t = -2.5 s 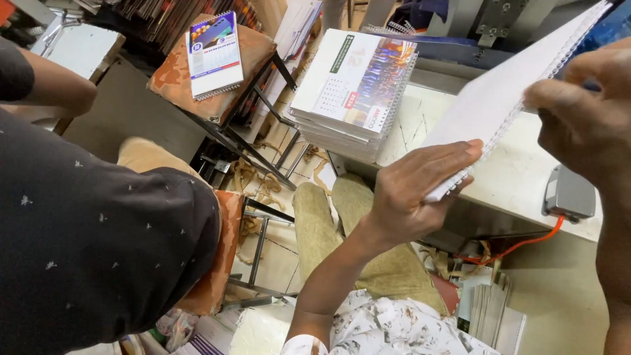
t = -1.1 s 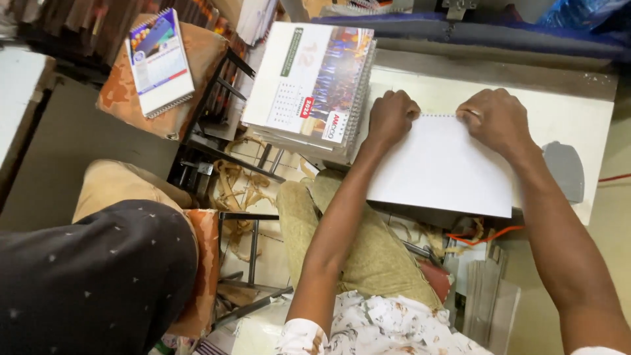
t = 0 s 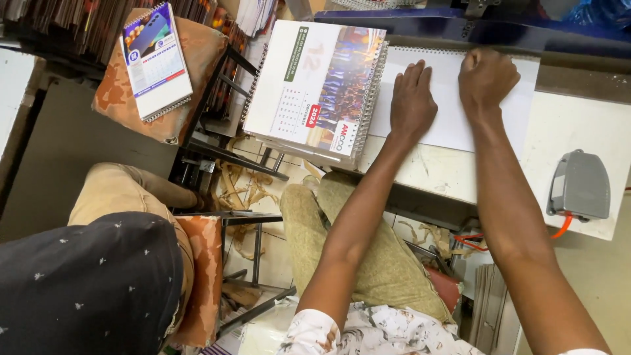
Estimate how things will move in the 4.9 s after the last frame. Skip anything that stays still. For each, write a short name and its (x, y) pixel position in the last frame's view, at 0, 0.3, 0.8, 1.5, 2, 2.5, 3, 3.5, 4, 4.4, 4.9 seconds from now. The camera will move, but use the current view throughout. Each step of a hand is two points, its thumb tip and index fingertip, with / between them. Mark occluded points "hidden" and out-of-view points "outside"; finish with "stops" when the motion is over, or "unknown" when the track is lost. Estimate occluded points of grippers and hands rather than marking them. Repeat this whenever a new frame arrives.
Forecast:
left hand: (422, 88)/(430, 69) (429, 73)/(433, 55) (418, 67)/(414, 45) (418, 124)/(413, 108) (410, 158)/(399, 136) (416, 148)/(409, 128) (414, 142)/(412, 126) (416, 141)/(412, 129) (414, 139)/(415, 131) (415, 137)/(415, 127) (427, 140)/(422, 129)
right hand: (483, 65)/(473, 77) (485, 55)/(473, 69) (484, 56)/(471, 64) (480, 56)/(469, 59) (480, 52)/(478, 49) (482, 52)/(473, 60) (413, 75)/(429, 54) (412, 78)/(427, 57) (415, 76)/(431, 57) (404, 77)/(419, 52) (394, 71)/(406, 47)

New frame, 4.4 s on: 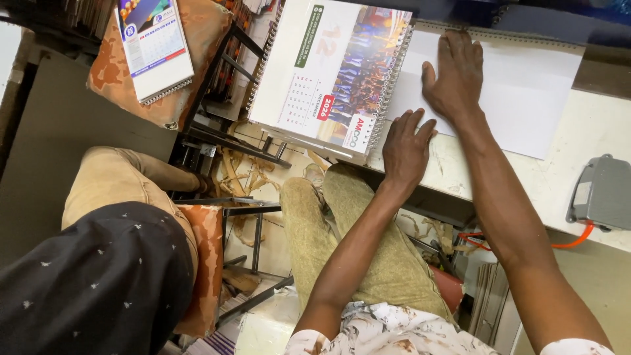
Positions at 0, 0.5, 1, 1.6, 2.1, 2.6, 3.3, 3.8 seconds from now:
left hand: (432, 132)/(433, 121) (446, 136)/(440, 124) (450, 135)/(443, 121) stops
right hand: (425, 65)/(443, 39) (414, 59)/(428, 32) (478, 75)/(526, 54) (480, 78)/(523, 55) (475, 66)/(506, 40) (474, 65)/(507, 41) (599, 157)/(605, 170) (600, 159)/(619, 155)

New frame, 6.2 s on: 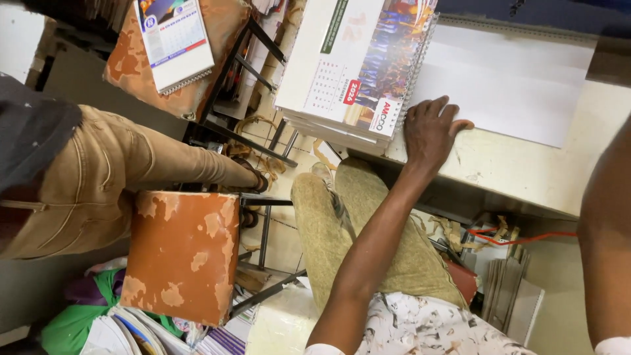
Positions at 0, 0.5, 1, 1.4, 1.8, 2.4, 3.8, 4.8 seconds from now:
white wire-bound calendar: (498, 84) (505, 75) (504, 78) (510, 79) (502, 76) stops

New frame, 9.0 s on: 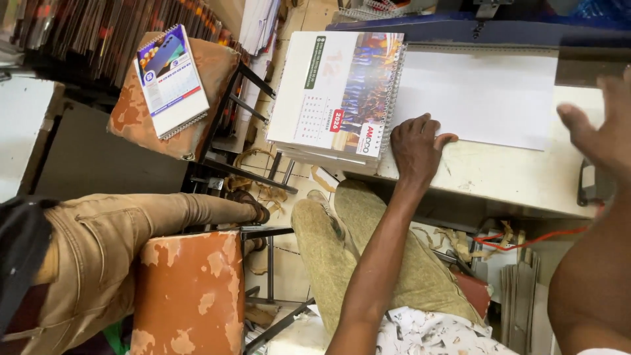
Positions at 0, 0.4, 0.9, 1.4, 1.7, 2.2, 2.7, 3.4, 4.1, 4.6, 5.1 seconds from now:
white wire-bound calendar: (473, 97) (468, 96) (470, 98) (472, 95) (470, 93) (467, 92) (468, 94) (469, 93) (470, 93) (474, 92) (477, 120)
left hand: (456, 136)/(437, 127) (455, 136)/(435, 127) (453, 136)/(435, 126) (454, 135)/(434, 125) (454, 134)/(435, 124) (454, 133)/(435, 125) (453, 134)/(435, 125) (453, 132)/(434, 123) (448, 131)/(434, 123) (452, 137)/(423, 113) (449, 180)/(430, 178)

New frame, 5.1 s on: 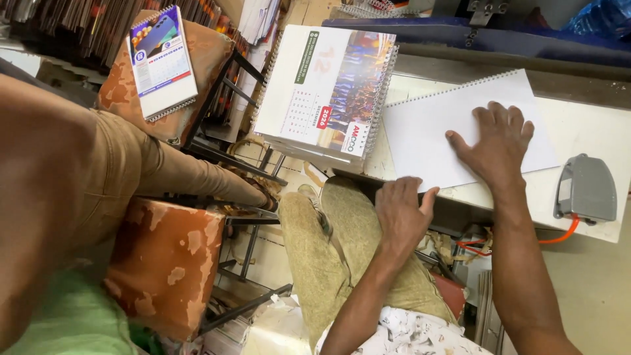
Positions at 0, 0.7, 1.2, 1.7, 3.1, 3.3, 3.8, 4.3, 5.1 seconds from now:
white wire-bound calendar: (465, 130) (461, 144) (465, 141) (486, 138) (500, 193) (506, 175) (491, 132) (466, 96) (458, 103)
left hand: (433, 187)/(415, 185) (397, 192)/(381, 184) (411, 111)/(404, 114) (447, 91)/(441, 86) (449, 222)/(450, 207) (460, 228)/(462, 212) (461, 189)/(470, 170) (433, 138)/(445, 131) (426, 148)/(440, 138)
right hand: (450, 135)/(477, 115) (442, 172)/(462, 149) (446, 174)/(464, 151) (457, 177)/(474, 154) (463, 198)/(519, 189) (481, 193)/(506, 190) (481, 166)/(487, 158) (467, 127)/(460, 120) (554, 170)/(574, 154)

